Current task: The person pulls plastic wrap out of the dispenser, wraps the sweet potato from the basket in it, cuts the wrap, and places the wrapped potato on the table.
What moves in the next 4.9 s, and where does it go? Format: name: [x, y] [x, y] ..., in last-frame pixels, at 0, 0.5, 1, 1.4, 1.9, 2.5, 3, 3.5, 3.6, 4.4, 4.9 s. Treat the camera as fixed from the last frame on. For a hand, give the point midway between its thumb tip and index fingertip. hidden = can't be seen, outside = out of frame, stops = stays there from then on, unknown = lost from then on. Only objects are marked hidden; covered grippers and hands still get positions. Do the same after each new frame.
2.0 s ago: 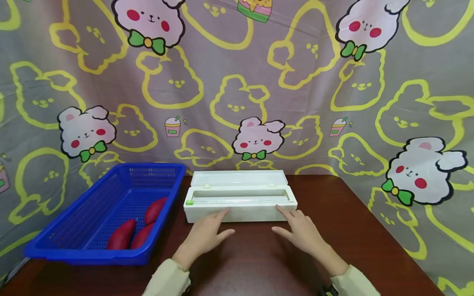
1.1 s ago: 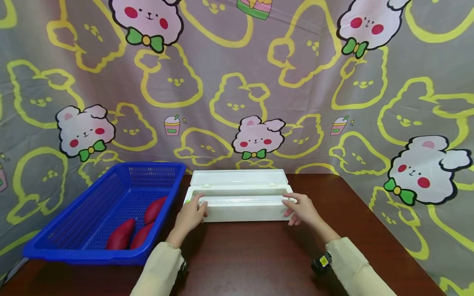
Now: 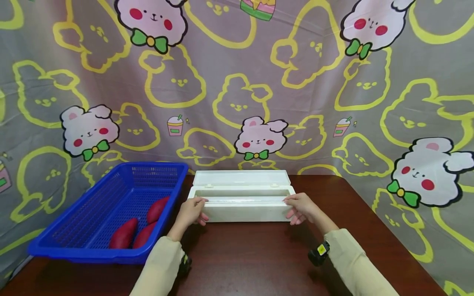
clear plastic wrap sheet: [244, 200] [245, 199] [245, 196] [245, 196] [245, 196] [244, 194] [244, 192] [244, 190] [245, 190] [245, 187] [245, 185]
left hand: [206, 202] [206, 201] [207, 196] [207, 197] [206, 194] [204, 191] [204, 190] [205, 187] [205, 186] [204, 181] [204, 178]
right hand: [285, 203] [285, 202] [284, 197] [283, 195] [282, 193] [283, 189] [283, 186] [284, 182] [284, 182] [284, 180] [285, 175]

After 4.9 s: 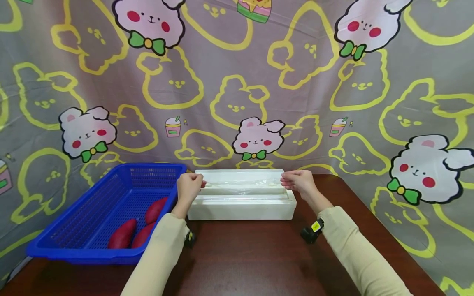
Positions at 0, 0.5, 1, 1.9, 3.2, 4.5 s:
clear plastic wrap sheet: [243, 185] [243, 182] [243, 181] [243, 178] [242, 174] [243, 171]
left hand: [202, 178] [201, 173] [200, 170] [200, 165] [199, 155] [199, 147]
right hand: [282, 175] [282, 171] [283, 169] [284, 164] [285, 154] [287, 146]

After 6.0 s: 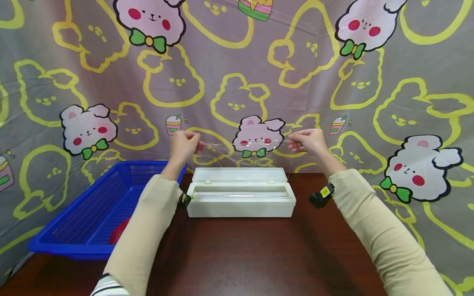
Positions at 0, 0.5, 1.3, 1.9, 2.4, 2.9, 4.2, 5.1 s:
clear plastic wrap sheet: [243, 166] [243, 165] [244, 171] [246, 207] [247, 234] [245, 243] stops
left hand: [199, 137] [198, 136] [197, 149] [196, 213] [197, 245] [198, 260] [200, 265] [182, 218]
right hand: [288, 136] [290, 135] [297, 144] [308, 199] [305, 236] [298, 254] [290, 261] [290, 261]

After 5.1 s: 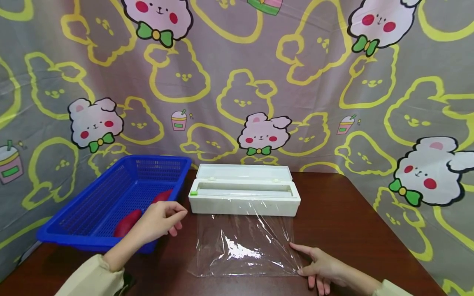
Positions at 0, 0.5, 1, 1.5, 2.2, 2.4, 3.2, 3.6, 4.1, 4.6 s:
left hand: [186, 215] [168, 188] [153, 167] [145, 155] [153, 175] [159, 180] [163, 194] [161, 197] [161, 198] [158, 190]

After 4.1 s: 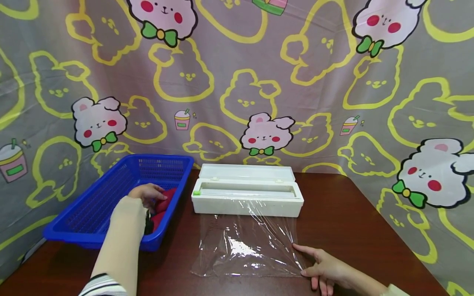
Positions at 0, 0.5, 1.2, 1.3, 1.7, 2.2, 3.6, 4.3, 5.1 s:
red sweet potato: [165, 199] [163, 194] [162, 176] [163, 175] [172, 166] [204, 176] [252, 255] [251, 250] [251, 250]
left hand: [164, 197] [160, 190] [158, 172] [159, 170] [167, 163] [199, 172] [250, 250] [211, 279] [204, 271]

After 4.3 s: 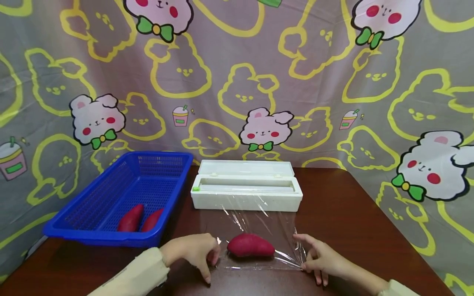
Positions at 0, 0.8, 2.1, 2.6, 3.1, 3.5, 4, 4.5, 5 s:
red sweet potato: [250, 246] [250, 246] [253, 231] [251, 224] [250, 219] [251, 218] [251, 216] stops
clear plastic wrap sheet: [250, 232] [250, 230] [252, 221] [251, 215] [251, 213] [251, 212] [251, 208] stops
left hand: [210, 273] [204, 266] [212, 236] [221, 233] [221, 229] [222, 223] [223, 219] [223, 219] [226, 211]
right hand: [297, 253] [301, 262] [301, 233] [290, 229] [286, 225] [287, 221] [285, 218] [288, 219] [286, 214]

